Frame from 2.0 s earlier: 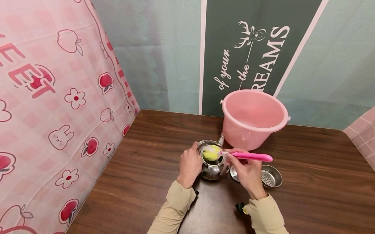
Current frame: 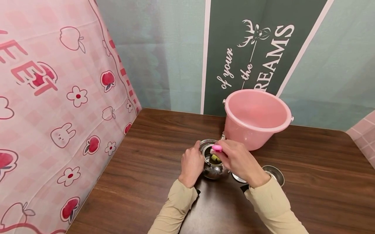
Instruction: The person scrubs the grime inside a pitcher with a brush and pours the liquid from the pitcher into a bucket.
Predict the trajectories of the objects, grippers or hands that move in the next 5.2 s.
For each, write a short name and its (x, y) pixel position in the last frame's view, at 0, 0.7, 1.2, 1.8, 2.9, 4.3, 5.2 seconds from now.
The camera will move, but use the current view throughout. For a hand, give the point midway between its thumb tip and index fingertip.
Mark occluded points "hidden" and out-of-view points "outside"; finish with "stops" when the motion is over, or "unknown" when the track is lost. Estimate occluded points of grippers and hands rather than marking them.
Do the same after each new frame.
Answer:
pink-handled yellow sponge brush: (216, 151) (224, 149) (229, 146) (230, 146) (230, 151) (235, 151) (234, 150)
right hand: (218, 154) (224, 151) (232, 145) (232, 145) (231, 156) (241, 150) (237, 151)

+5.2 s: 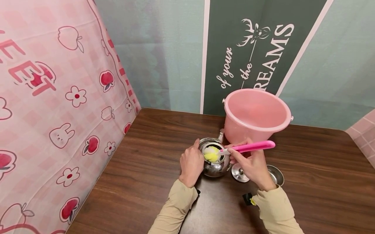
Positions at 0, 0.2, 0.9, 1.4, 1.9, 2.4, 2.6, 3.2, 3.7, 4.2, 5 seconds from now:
pink-handled yellow sponge brush: (233, 150) (232, 150) (223, 155) (224, 150) (227, 148) (225, 145) (226, 145) (229, 145) (228, 146) (229, 144) (237, 145)
right hand: (236, 151) (234, 150) (222, 155) (228, 150) (230, 147) (226, 143) (228, 142) (234, 146) (233, 146) (236, 142) (242, 141)

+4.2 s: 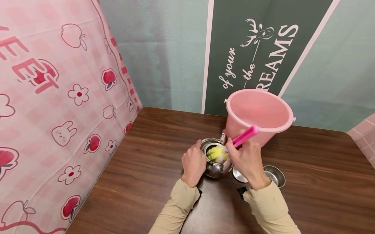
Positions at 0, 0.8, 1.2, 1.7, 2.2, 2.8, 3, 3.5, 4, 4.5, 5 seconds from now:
pink-handled yellow sponge brush: (231, 144) (239, 146) (241, 148) (241, 154) (247, 156) (253, 158) (255, 158) (257, 157) (262, 159) (287, 168) (336, 185)
right hand: (238, 142) (244, 142) (244, 147) (241, 157) (249, 159) (254, 160) (255, 160) (260, 161) (262, 161) (290, 171) (341, 187)

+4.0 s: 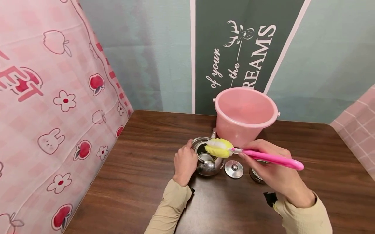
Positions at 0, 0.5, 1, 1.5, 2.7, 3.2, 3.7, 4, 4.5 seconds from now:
pink-handled yellow sponge brush: (247, 153) (272, 160) (322, 173) (328, 182) (302, 195) (303, 198) (304, 198) (305, 198) (302, 193)
right hand: (246, 155) (272, 162) (318, 175) (326, 189) (302, 215) (310, 216) (311, 217) (310, 215) (309, 207)

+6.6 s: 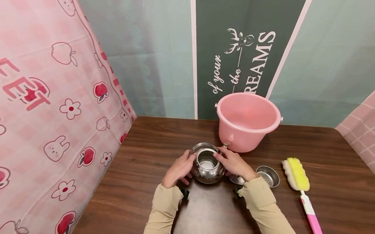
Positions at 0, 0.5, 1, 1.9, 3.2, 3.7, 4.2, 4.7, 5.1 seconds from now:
stainless steel pitcher (teapot): (207, 165) (208, 165) (207, 165) (209, 166) (218, 144) (229, 131) (237, 120) (242, 109) (246, 105)
left hand: (200, 155) (200, 159) (199, 159) (202, 159) (210, 132) (222, 120) (228, 111) (233, 104) (236, 99)
right hand: (219, 152) (220, 152) (220, 153) (221, 155) (235, 138) (250, 127) (256, 112) (266, 97) (270, 96)

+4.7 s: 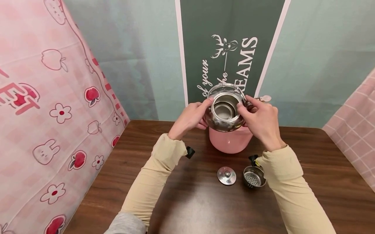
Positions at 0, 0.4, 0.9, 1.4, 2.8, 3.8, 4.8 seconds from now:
stainless steel pitcher (teapot): (226, 110) (230, 107) (232, 107) (234, 108) (235, 107) stops
left hand: (216, 105) (220, 101) (223, 104) (222, 105) (224, 107) stops
right hand: (247, 99) (251, 97) (253, 101) (254, 102) (256, 106) stops

